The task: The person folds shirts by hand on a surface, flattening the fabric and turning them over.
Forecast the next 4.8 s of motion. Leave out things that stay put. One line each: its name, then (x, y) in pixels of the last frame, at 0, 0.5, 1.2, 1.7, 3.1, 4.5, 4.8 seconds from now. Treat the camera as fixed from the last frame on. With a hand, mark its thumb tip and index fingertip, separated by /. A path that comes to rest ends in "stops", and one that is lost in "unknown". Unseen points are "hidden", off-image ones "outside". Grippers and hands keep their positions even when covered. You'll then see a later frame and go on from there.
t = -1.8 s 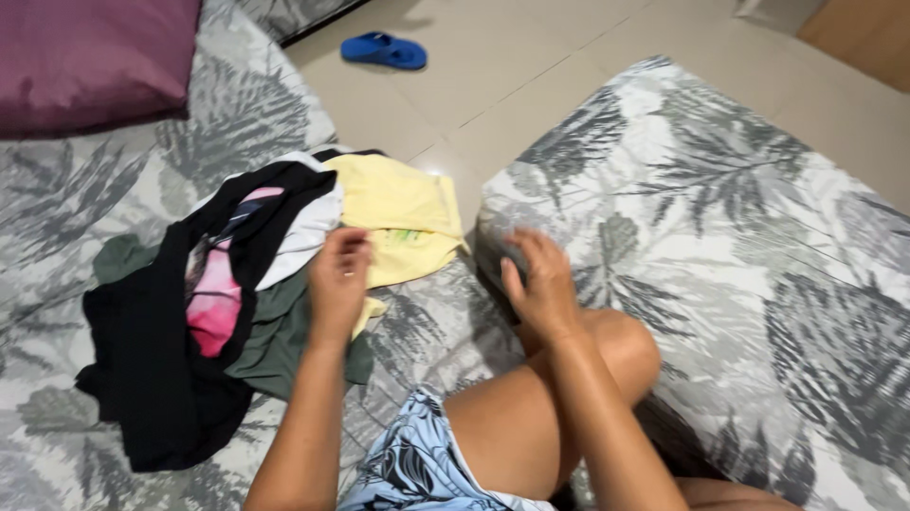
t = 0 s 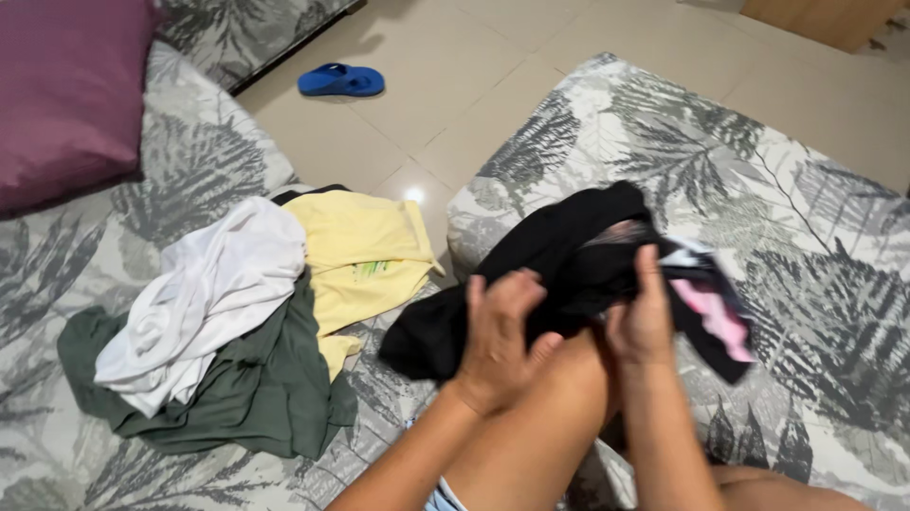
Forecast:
black T-shirt with pink lettering and portrait print: (569, 277) (828, 270) (733, 255) (723, 262) (762, 268) (884, 228) (802, 273)
left hand: (560, 336)/(546, 296) (618, 190)/(624, 167) (727, 292)/(731, 276) (722, 346)/(713, 309) (711, 241)/(715, 220) (720, 146)/(727, 102) (648, 222)/(624, 190)
right hand: (648, 246)/(613, 235) outside (795, 348)/(857, 349) (784, 342)/(793, 319) (754, 271)/(780, 257) outside outside

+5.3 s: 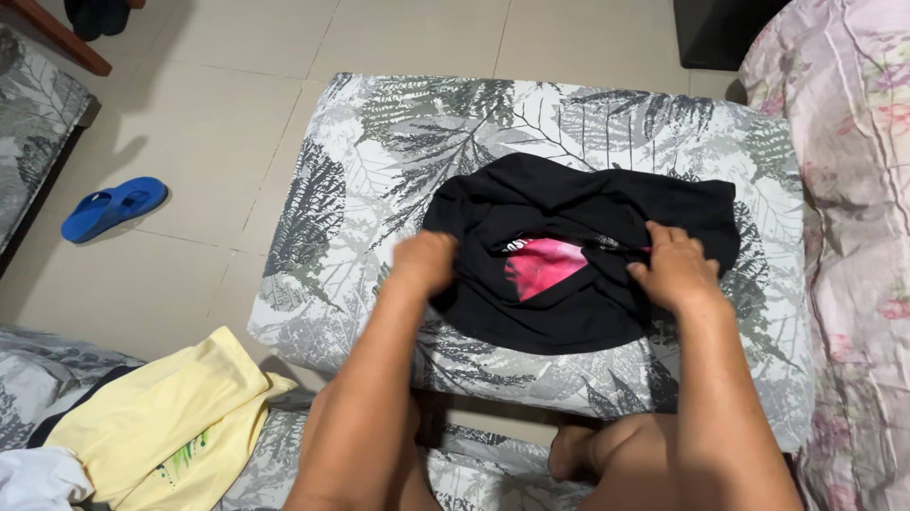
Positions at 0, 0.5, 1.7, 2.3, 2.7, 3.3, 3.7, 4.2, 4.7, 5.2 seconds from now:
black T-shirt with pink lettering and portrait print: (569, 248) (470, 237) (485, 254) (483, 250) (509, 239) (478, 243) (480, 250) (542, 234) (524, 283) (536, 272)
left hand: (443, 258)/(446, 248) (264, 164)/(249, 158) (368, 220)/(341, 256) (340, 181)/(353, 189) (334, 150)/(358, 152) (296, 159)/(301, 144) (351, 193)/(317, 139) (380, 222)/(373, 203) (316, 163)/(316, 154) (373, 199)/(378, 197)
right hand: (630, 265)/(653, 219) (666, 294)/(685, 266) (508, 302)/(545, 292) (610, 204)/(605, 212) (717, 174)/(709, 187) (720, 193)/(726, 173) (617, 317)/(638, 261) (764, 207)/(767, 181) (844, 307)/(811, 295) (727, 268)/(723, 266)

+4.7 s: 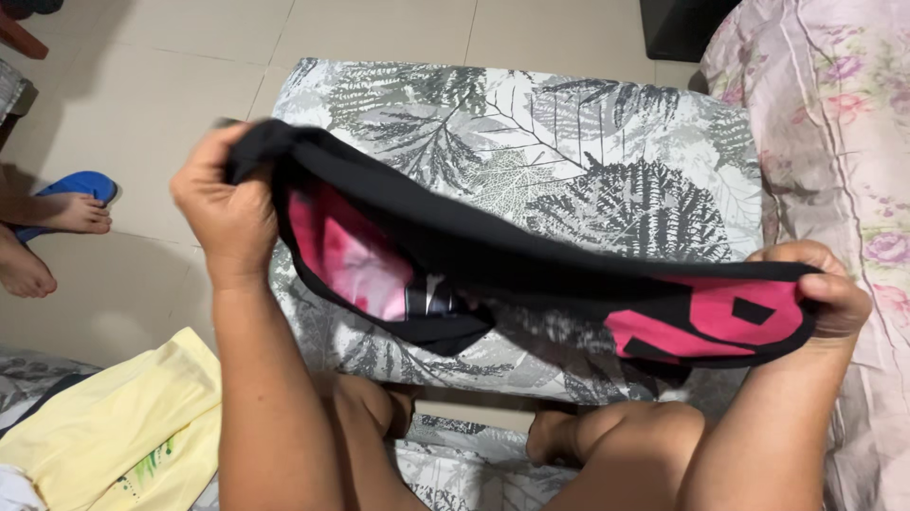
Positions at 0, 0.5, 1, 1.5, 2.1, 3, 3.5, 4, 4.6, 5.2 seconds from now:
black T-shirt with pink lettering and portrait print: (498, 270) (509, 258) (508, 178) (512, 183) (523, 173) (506, 187) (489, 189) (459, 246) (477, 248) (520, 219)
left hand: (273, 149)/(272, 138) (338, 187)/(343, 184) (342, 129)/(317, 103) (506, 276)/(451, 279) (418, 178)/(426, 181) (355, 176)/(304, 117) (339, 259)/(325, 208) (285, 409)/(284, 386) (275, 332)/(272, 318) (528, 263)/(528, 238)
right hand: (801, 283)/(771, 273) (693, 249)/(689, 248) (764, 193)/(784, 174) (646, 242)/(691, 237) (694, 202)/(669, 199) (574, 240)/(578, 231) (516, 266)/(512, 240) (523, 351)/(509, 301) (580, 311)/(580, 286) (548, 257)/(547, 246)

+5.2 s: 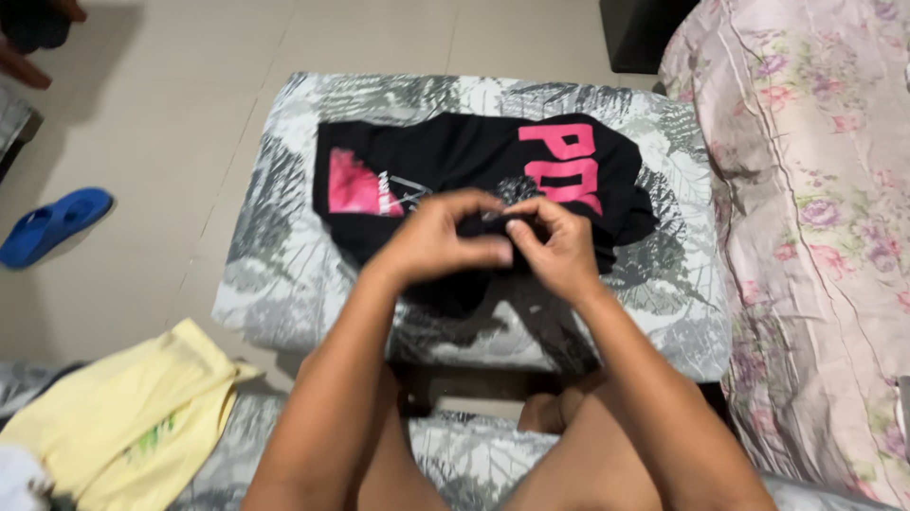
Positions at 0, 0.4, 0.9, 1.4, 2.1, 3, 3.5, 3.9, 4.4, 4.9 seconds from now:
black T-shirt with pink lettering and portrait print: (483, 192) (485, 175) (483, 181) (491, 190) (576, 301) (487, 339) (490, 61) (500, 88) (496, 179) (498, 207)
left hand: (491, 227)/(490, 206) (452, 198)/(443, 191) (427, 189)/(408, 201) (391, 269)/(387, 244) (241, 254)/(250, 212) (316, 281)/(354, 260) outside (350, 149)/(373, 121) (380, 265)/(389, 253) (350, 308)/(351, 272)
right hand: (511, 227)/(510, 217) (521, 216)/(554, 171) (620, 199)/(652, 173) (708, 223)/(708, 214) outside (732, 320)/(701, 315) (779, 24)/(772, 0) (706, 168)/(695, 151) (665, 274)/(649, 267) (682, 289)/(671, 277)

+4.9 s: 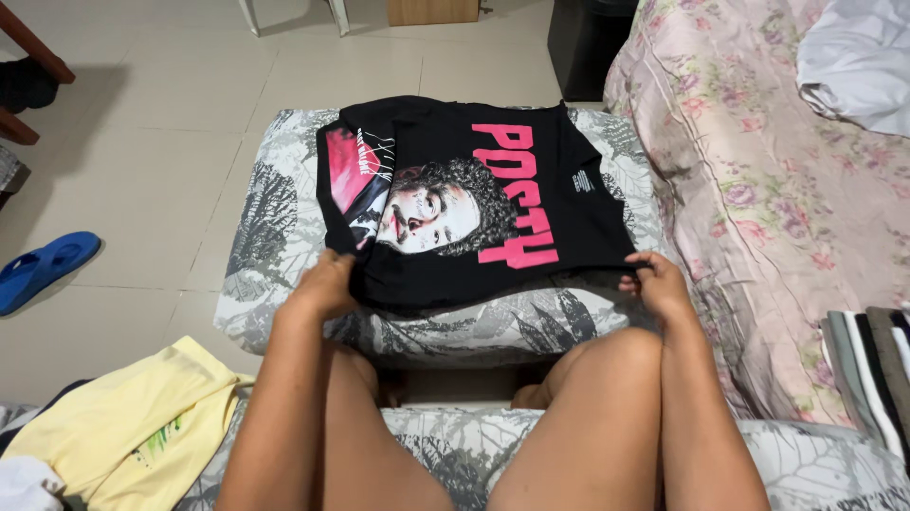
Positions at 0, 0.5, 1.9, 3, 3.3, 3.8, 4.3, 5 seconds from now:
black T-shirt with pink lettering and portrait print: (476, 206) (480, 234) (445, 264) (482, 188) (476, 190) (475, 183) (464, 169) (462, 168)
left hand: (352, 299)/(351, 268) (216, 267)/(226, 223) (233, 133)/(224, 146) (346, 238)/(322, 264) (360, 259)/(329, 264) (325, 203)/(318, 205) (267, 190)/(268, 196) (262, 208)/(250, 181)
right hand: (638, 269)/(628, 259) (811, 226)/(818, 211) (695, 126)/(683, 126) (536, 262)/(541, 260) (492, 290)/(513, 293) (490, 261)/(498, 264) (530, 220)/(532, 226) (526, 219)/(530, 222)

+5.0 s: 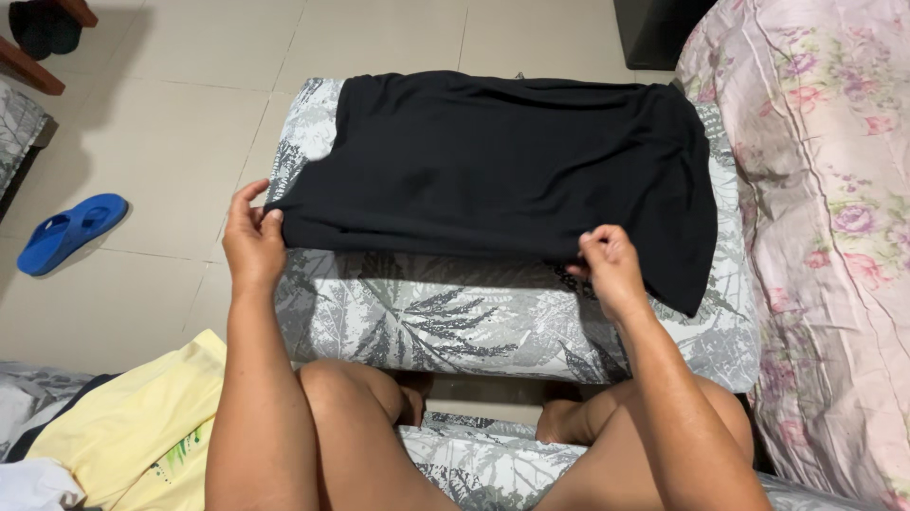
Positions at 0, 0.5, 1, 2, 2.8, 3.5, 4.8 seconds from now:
black T-shirt with pink lettering and portrait print: (512, 173) (517, 202) (514, 190) (577, 214) (518, 289) (519, 278) outside
left hand: (278, 212)/(264, 180) (310, 271)/(296, 240) (408, 311)/(417, 268) (374, 230)/(335, 193) (90, 183)/(109, 124) (100, 162)/(114, 118) outside
right hand: (583, 236)/(588, 239) (550, 311)/(566, 281) (633, 308)/(666, 278) (850, 209)/(867, 196) outside outside outside

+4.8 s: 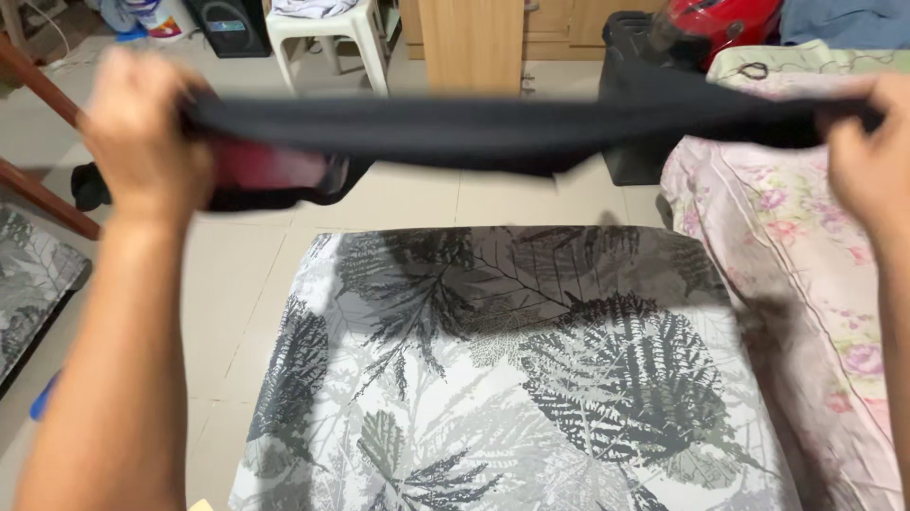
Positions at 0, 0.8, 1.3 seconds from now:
black T-shirt with pink lettering and portrait print: (498, 135) (508, 326) (506, 363)
left hand: (188, 133)/(187, 111) (326, 440)/(330, 414) (314, 507)/(317, 480)
right hand: (835, 127)/(833, 116) (731, 407)/(723, 386) (742, 470)/(750, 443)

